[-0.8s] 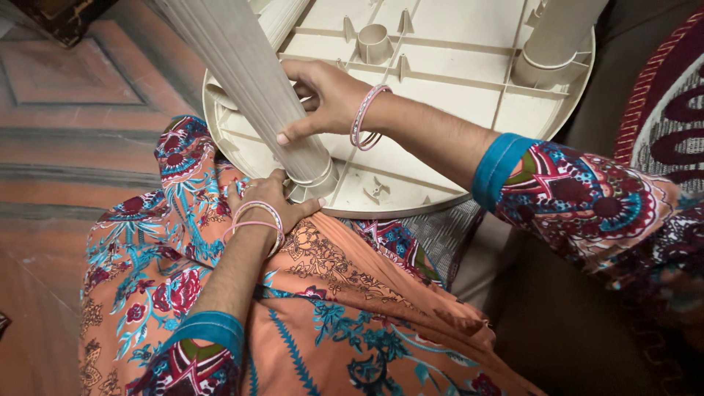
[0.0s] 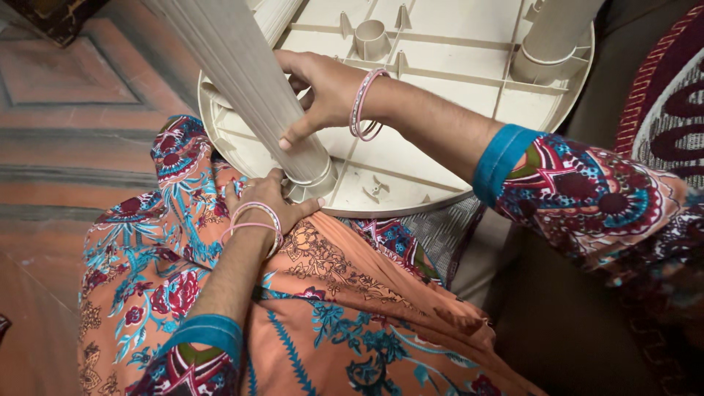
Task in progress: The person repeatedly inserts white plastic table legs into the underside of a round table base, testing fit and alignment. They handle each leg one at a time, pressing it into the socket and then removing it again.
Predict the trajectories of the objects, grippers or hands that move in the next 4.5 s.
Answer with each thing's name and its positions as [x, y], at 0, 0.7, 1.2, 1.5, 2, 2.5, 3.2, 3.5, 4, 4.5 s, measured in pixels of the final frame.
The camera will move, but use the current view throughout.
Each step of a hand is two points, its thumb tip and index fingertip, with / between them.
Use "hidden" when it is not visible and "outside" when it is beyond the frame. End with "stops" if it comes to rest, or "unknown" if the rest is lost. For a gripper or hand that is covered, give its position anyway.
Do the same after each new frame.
white ribbed plastic table leg: [249, 75] [246, 85] [246, 87] [244, 85] [242, 82] [242, 82] [239, 82] [241, 83] [226, 90] [238, 81]
right hand: [288, 145]/[258, 79] [285, 144]/[253, 78] [286, 143]/[255, 77] [281, 141]/[254, 80] [279, 140]/[251, 77] [277, 139]/[251, 78] [282, 143]/[257, 76] [280, 139]/[257, 76] [281, 147]/[260, 82] [257, 104]/[247, 36]

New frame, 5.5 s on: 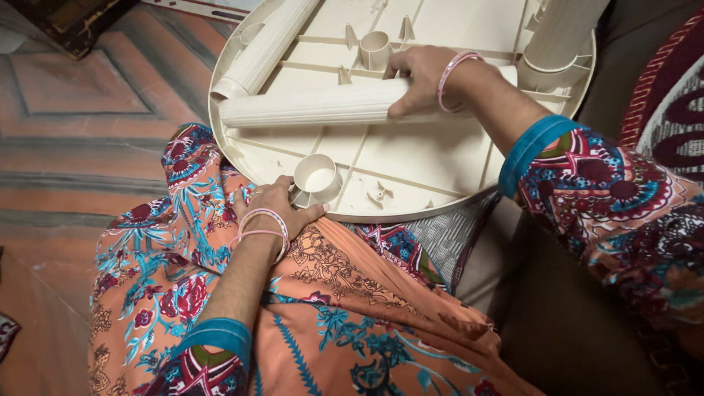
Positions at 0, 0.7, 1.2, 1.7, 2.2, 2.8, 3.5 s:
white ribbed plastic table leg: [363, 103] [347, 132] [356, 138] stops
left hand: [326, 212]/[292, 184] [326, 213]/[291, 187] [323, 209]/[289, 180] [362, 214]/[348, 192] [402, 219]/[402, 219] [370, 220]/[368, 220] [277, 190]/[277, 187]
right hand: [397, 117]/[392, 78] [379, 147]/[378, 113] [398, 78]/[416, 80] [470, 86]/[476, 84] [474, 83]/[491, 81] [455, 100]/[482, 96] [395, 138]/[420, 121]

